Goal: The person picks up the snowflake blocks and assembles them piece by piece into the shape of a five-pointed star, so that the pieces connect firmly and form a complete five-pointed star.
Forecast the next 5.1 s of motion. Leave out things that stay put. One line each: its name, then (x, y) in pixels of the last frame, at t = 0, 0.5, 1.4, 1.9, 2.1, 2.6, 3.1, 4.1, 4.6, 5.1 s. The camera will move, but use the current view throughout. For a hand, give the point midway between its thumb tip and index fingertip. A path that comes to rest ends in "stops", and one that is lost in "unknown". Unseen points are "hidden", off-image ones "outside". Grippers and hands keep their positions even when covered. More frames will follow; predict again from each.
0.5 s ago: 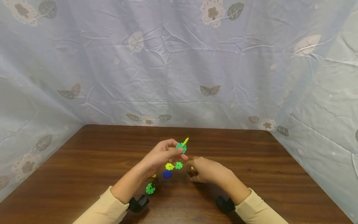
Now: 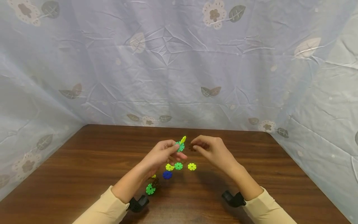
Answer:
yellow snowflake block: (183, 139) (185, 140) (186, 138) (186, 137) (185, 138) (180, 138) (180, 140) (179, 140) (177, 139) (176, 138)
brown snowflake block: (192, 147) (190, 144) (189, 142) (190, 140) (189, 143) (185, 143) hidden hidden hidden (180, 141)
yellow snowflake block: (192, 167) (192, 167) (192, 167) (192, 167) (192, 167) (192, 167) (191, 166) (190, 138) (188, 138) (187, 137)
left hand: (180, 148) (181, 149) (182, 147) (183, 145) (183, 140) (181, 140) (182, 142) (182, 142) (180, 140) (180, 139)
right hand: (191, 148) (191, 144) (190, 144) (191, 142) (190, 144) (190, 144) (189, 167) (192, 137) (191, 139) (189, 139)

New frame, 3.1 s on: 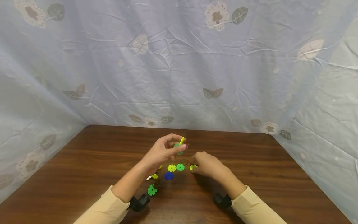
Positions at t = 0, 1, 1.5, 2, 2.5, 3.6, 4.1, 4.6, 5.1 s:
teal snowflake block: (179, 149) (178, 148) (176, 145) (176, 145) (173, 153) (164, 147) (166, 149) (171, 153) (174, 155)
yellow snowflake block: (182, 141) (181, 141) (179, 140) (179, 139) (172, 141) hidden hidden hidden hidden
yellow snowflake block: (193, 167) (192, 139) (191, 139) (189, 138) (182, 142) (171, 134) (173, 137) (179, 141) (183, 143)
green and brown snowflake block cluster: (153, 189) (153, 189) (153, 189) (153, 189) (153, 189) (158, 185) (186, 153) (196, 140) (200, 143)
left hand: (184, 143) (184, 143) (183, 141) (182, 140) (179, 141) (169, 134) (171, 137) (177, 141) (181, 142)
right hand: (191, 169) (194, 138) (193, 140) (191, 140) (185, 139) (158, 189) (179, 155) (188, 139) (191, 139)

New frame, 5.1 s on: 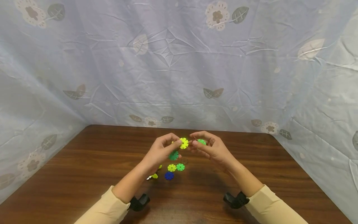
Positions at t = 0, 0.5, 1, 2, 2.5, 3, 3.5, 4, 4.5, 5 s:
teal snowflake block: (174, 156) (174, 156) (173, 156) (167, 129) (164, 129) (157, 126) (158, 125) (160, 124) (165, 124) (167, 123)
yellow snowflake block: hidden (173, 143) (173, 142) (177, 126) (170, 126) (165, 123) (165, 122) (168, 122) (173, 124) (175, 123)
brown snowflake block: hidden hidden hidden (176, 132) (171, 131) (165, 128) (165, 128) (167, 128) (171, 129) (173, 128)
yellow snowflake block: (183, 143) (184, 145) (184, 145) (183, 134) (178, 133) (172, 131) (172, 130) (173, 131) (178, 133) (179, 133)
green and brown snowflake block cluster: (200, 143) (199, 145) (199, 146) (190, 147) (186, 149) (180, 146) stops
green snowflake block: (180, 167) (180, 167) (180, 167) (180, 167) (180, 167) (180, 167) (180, 166) (182, 167) (194, 134) (192, 136)
left hand: (181, 142) (183, 144) (184, 144) (176, 131) (185, 140) (181, 137) (180, 137) (181, 138) (185, 141) (185, 141)
right hand: (191, 139) (190, 143) (189, 144) (191, 139) (186, 141) (186, 148) (176, 165) (181, 163) (195, 133) (194, 135)

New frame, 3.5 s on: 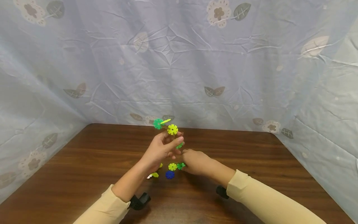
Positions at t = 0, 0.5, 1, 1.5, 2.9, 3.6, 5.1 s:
teal snowflake block: (158, 124) (160, 123) (166, 123) (168, 122) (164, 122) (149, 113) (159, 118)
yellow snowflake block: (166, 121) (168, 122) (174, 123) (176, 123) (171, 121) (157, 114) (166, 120)
brown snowflake block: (166, 127) (167, 127) (172, 128) (174, 127) (170, 127) (155, 119) (163, 125)
yellow snowflake block: (173, 129) (174, 130) (179, 132) (180, 133) (175, 131) (160, 124) (168, 131)
green and brown snowflake block cluster: (180, 145) (179, 145) (179, 143) (179, 144) (177, 148) (161, 141) (167, 147)
green snowflake block: (181, 166) (183, 166) (195, 134) (193, 135) (187, 136) (171, 129) (178, 137)
white, yellow and brown snowflake block cluster: (152, 176) (152, 176) (152, 176) (152, 176) (152, 176) (152, 176) (197, 147)
left hand: (180, 136) (182, 137) (186, 140) (186, 140) (182, 135) (162, 132) (174, 136)
right hand: (176, 164) (181, 162) (196, 132) (195, 134) (188, 135) (157, 168) (187, 147)

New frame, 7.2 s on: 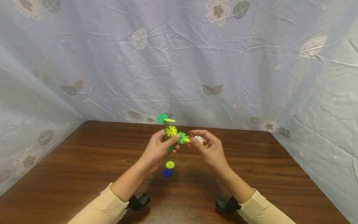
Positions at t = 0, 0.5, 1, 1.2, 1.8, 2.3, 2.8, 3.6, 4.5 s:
teal snowflake block: (162, 119) (162, 118) (168, 116) (169, 115) (176, 106) (164, 101) (166, 101) (167, 101) (181, 103)
yellow snowflake block: (169, 120) (170, 120) (175, 120) (175, 119) (180, 112) (169, 107) (170, 108) (171, 109) (183, 112)
brown snowflake block: (167, 125) (167, 125) (170, 123) (170, 122) (175, 114) (163, 109) (164, 108) (165, 109) (177, 110)
yellow snowflake block: (171, 131) (171, 131) (172, 130) (172, 129) (173, 122) (161, 116) (163, 116) (163, 116) (173, 117)
green and brown snowflake block cluster: (171, 148) (169, 148) (162, 140) (161, 139) (162, 131) (150, 125) (150, 124) (151, 124) (159, 122)
green snowflake block: (181, 138) (181, 138) (178, 141) (178, 140) (177, 133) (164, 127) (165, 127) (165, 128) (172, 129)
white, yellow and brown snowflake block cluster: (194, 140) (192, 142) (187, 149) (188, 148) (184, 146) (174, 138) (174, 139) (173, 139) (177, 142)
brown snowflake block: (183, 159) (183, 159) (183, 159) (183, 159) (183, 159) (183, 159) (183, 159) (184, 155) (189, 131)
left hand: (179, 136) (178, 136) (177, 136) (176, 134) (186, 139) (177, 131) (177, 131) (177, 133) (182, 136)
right hand: (190, 136) (189, 137) (187, 144) (187, 143) (185, 140) (183, 139) (183, 160) (184, 156) (193, 129)

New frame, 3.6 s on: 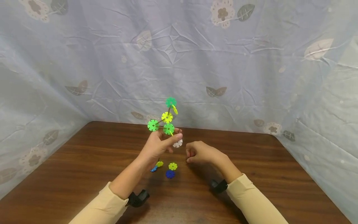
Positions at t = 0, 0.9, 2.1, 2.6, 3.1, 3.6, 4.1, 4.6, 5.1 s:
teal snowflake block: (171, 103) (184, 105) (198, 110) (194, 107) (173, 100) (174, 101) (174, 102) stops
yellow snowflake block: (175, 110) (187, 113) (196, 118) (194, 115) (172, 108) (173, 109) (173, 110) stops
brown snowflake block: (169, 110) (180, 112) (191, 115) (189, 112) (167, 106) (168, 107) stops
yellow snowflake block: (167, 118) (176, 119) (184, 120) (182, 117) (161, 111) (162, 112) (162, 112) (162, 113) (164, 114)
green and brown snowflake block cluster: (154, 125) (162, 123) (170, 119) (167, 117) (146, 112) (147, 112) (148, 112) stops
green snowflake block: (169, 129) (175, 130) (179, 130) (177, 128) (157, 121) (158, 122) stops
white, yellow and brown snowflake block cluster: (176, 141) (180, 144) (179, 144) (178, 143) (159, 136) stops
brown snowflake block: (187, 157) (193, 132) (191, 134) (188, 132) (169, 125) (169, 124) (169, 125) (169, 126) (171, 128)
blue, yellow and brown snowflake block cluster: (157, 166) (157, 166) (157, 166) (157, 166) (157, 166) (155, 166) (158, 166) (169, 153) (175, 145)
left hand: (180, 134) (185, 137) (187, 139) (181, 130) (165, 123) stops
right hand: (187, 158) (196, 131) (192, 135) (190, 132) (174, 131) (156, 163) (155, 163) (164, 149) (170, 139)

